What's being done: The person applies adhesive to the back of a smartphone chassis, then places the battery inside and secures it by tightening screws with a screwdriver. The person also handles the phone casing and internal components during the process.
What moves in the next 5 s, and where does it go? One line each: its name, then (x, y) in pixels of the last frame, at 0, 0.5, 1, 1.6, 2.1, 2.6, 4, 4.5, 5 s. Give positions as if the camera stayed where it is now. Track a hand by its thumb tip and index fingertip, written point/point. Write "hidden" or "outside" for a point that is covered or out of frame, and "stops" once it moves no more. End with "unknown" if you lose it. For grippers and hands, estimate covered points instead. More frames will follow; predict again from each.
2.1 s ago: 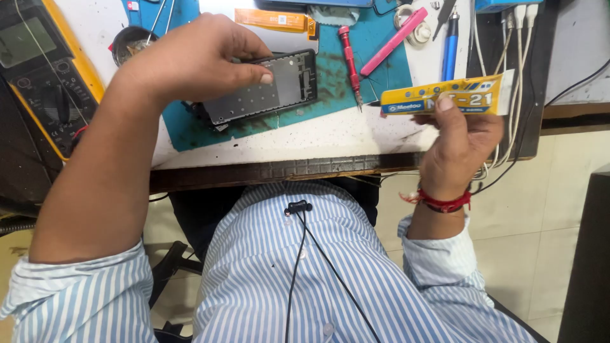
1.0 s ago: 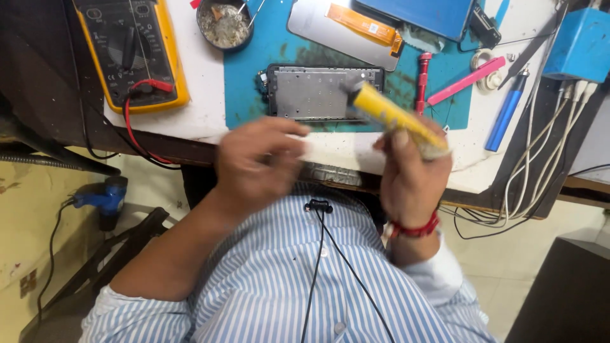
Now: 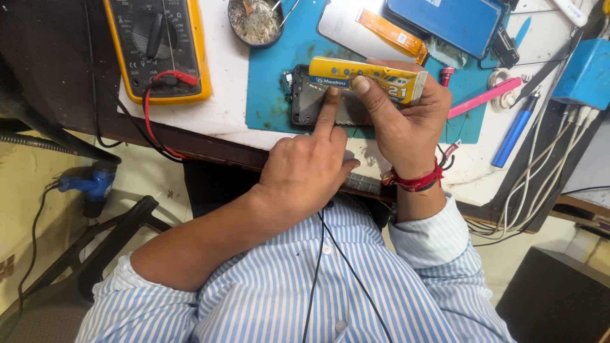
yellow adhesive tube: (365, 80) (388, 78) (412, 116) (414, 155) (416, 165) (441, 140) (368, 90) (391, 92) (414, 99)
left hand: (352, 167)/(327, 146) (352, 167)/(325, 148) (343, 128)/(322, 100) (361, 165)/(352, 128) (349, 175)/(318, 149) (356, 199)/(347, 189) (368, 182)/(338, 159) stops
right hand: (362, 82)/(371, 65) (381, 80)/(393, 70) (435, 118)/(420, 114) (433, 161)/(428, 141) (435, 174)/(429, 157) (444, 148)/(447, 138) (365, 92)/(377, 80) (387, 94)/(397, 85) (410, 99)/(422, 90)

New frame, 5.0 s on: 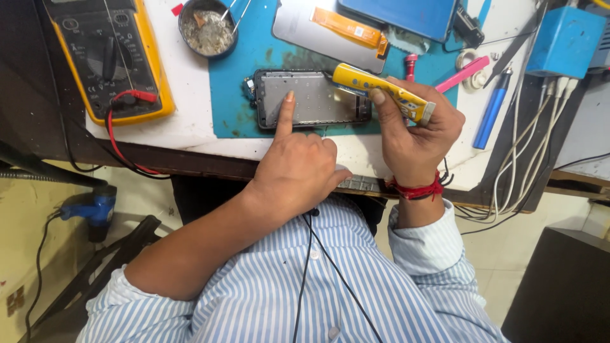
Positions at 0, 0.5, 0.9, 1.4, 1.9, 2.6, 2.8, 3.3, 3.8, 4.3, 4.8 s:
yellow adhesive tube: (381, 91) (411, 96) (448, 99) (415, 103) (419, 103) (425, 104) (426, 105) (423, 116) (420, 139) (417, 147) (362, 129)
left hand: (348, 180)/(316, 160) (349, 179)/(316, 159) (350, 179)/(317, 161) (350, 179)/(316, 161) (350, 179)/(315, 161) (350, 179)/(316, 161) (351, 179)/(316, 160) (350, 178)/(317, 158) (349, 177)/(316, 159) (349, 175)/(315, 158) (298, 147)/(258, 100)
right hand: (378, 92)/(388, 81) (406, 96)/(419, 87) (444, 96)/(457, 90) (411, 104)/(424, 96) (416, 103)/(427, 96) (419, 104)/(431, 97) (422, 105)/(435, 98) (418, 115)/(431, 109) (415, 134)/(429, 131) (411, 144)/(426, 140) (364, 131)/(365, 118)

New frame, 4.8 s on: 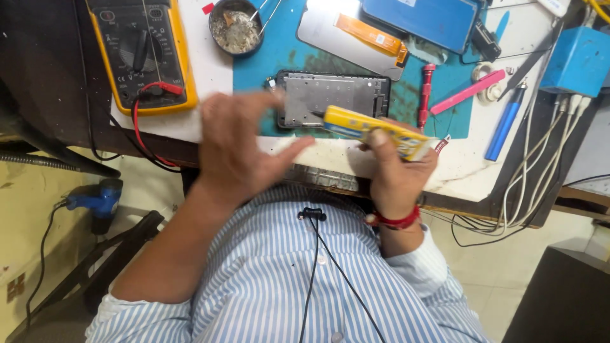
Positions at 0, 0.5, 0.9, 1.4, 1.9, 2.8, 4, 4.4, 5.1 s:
yellow adhesive tube: (376, 131) (338, 132) (336, 134) (332, 126) (345, 113) (348, 116) (379, 116) (392, 120) (430, 128)
left hand: (313, 146)/(278, 98) (304, 135)/(256, 51) (297, 132)/(257, 54) (296, 136)/(267, 55) (298, 134)/(268, 57) (299, 134)/(269, 58) (301, 133)/(271, 64) (303, 134)/(273, 64) (307, 135)/(274, 74)
right hand: (379, 134)/(381, 121) (338, 136)/(344, 121) (335, 137)/(341, 123) (327, 128)/(334, 117) (336, 113)/(341, 102) (339, 119)/(344, 107) (372, 118)/(376, 106) (384, 121)/(390, 109) (421, 128)/(427, 124)

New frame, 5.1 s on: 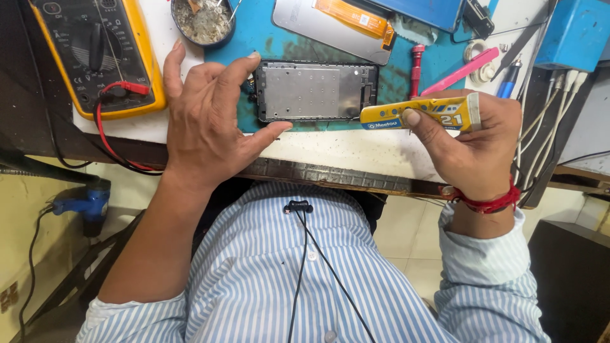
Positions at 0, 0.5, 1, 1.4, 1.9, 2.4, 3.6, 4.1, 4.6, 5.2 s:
yellow adhesive tube: (419, 114) (439, 116) (415, 101) (321, 85) (313, 88) (312, 94) (349, 83) (263, 169) (191, 167) (264, 183)
left hand: (290, 128)/(249, 64) (287, 129)/(248, 64) (286, 132)/(223, 42) (283, 132)/(213, 35) (284, 130)/(216, 36) (284, 131)/(215, 35) (286, 133)/(220, 30) (238, 172)/(273, 127) (220, 173)/(209, 141) (290, 193)/(276, 160)
right hand: (410, 114)/(417, 110) (425, 112)/(434, 109) (417, 107)/(425, 98) (318, 89)/(329, 71) (312, 93)/(319, 76) (312, 96)/(320, 84) (346, 90)/(359, 72) (270, 191)/(272, 173) (334, 143)/(335, 124) (419, 114)/(430, 108)

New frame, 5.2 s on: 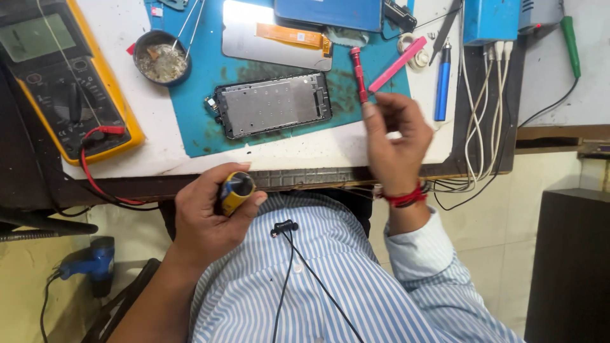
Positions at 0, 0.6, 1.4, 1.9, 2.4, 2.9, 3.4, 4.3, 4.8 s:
yellow adhesive tube: (236, 191) (254, 191) (232, 194) (237, 188) (240, 186) (230, 182) (196, 180) (164, 163) (202, 172)
black smartphone chassis: (274, 105) (274, 105) (274, 105) (274, 105) (274, 105) (269, 104) (311, 108) (317, 111) (317, 111)
left hand: (262, 196)/(244, 168) (281, 198)/(263, 166) (256, 198)/(232, 167) (264, 194)/(244, 163) (269, 194)/(250, 159) (261, 186)/(238, 154) (227, 181)/(201, 150) (199, 164)/(167, 138) (230, 177)/(206, 146)
right hand: (369, 106)/(377, 99) (407, 69)/(417, 80) (268, 151)/(289, 154) (311, 140)/(334, 162) (297, 164)/(331, 178) (274, 136)/(270, 82) (305, 139)/(311, 87) (229, 190)/(222, 151) (275, 189)/(278, 176)

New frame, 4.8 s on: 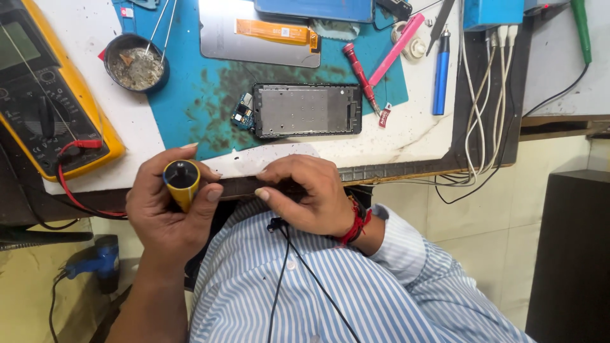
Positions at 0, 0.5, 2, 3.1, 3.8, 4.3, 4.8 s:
yellow adhesive tube: (182, 182) (218, 199) (420, 106) stops
silver display panel with orange flex cable: (259, 33) (259, 33) (259, 33) (259, 33) (245, 40) (359, 36) (486, 31)
left hand: (215, 184)/(188, 153) (254, 200)/(237, 167) (234, 166)/(232, 132) (208, 166)/(178, 142) (216, 175)/(186, 149) (219, 178)/(188, 150) (260, 153)/(216, 81)
right hand: (264, 193)/(266, 180) (248, 224)/(245, 189) (403, 121)/(420, 104) (359, 26)/(366, 23) (254, 64)/(267, 26) unknown

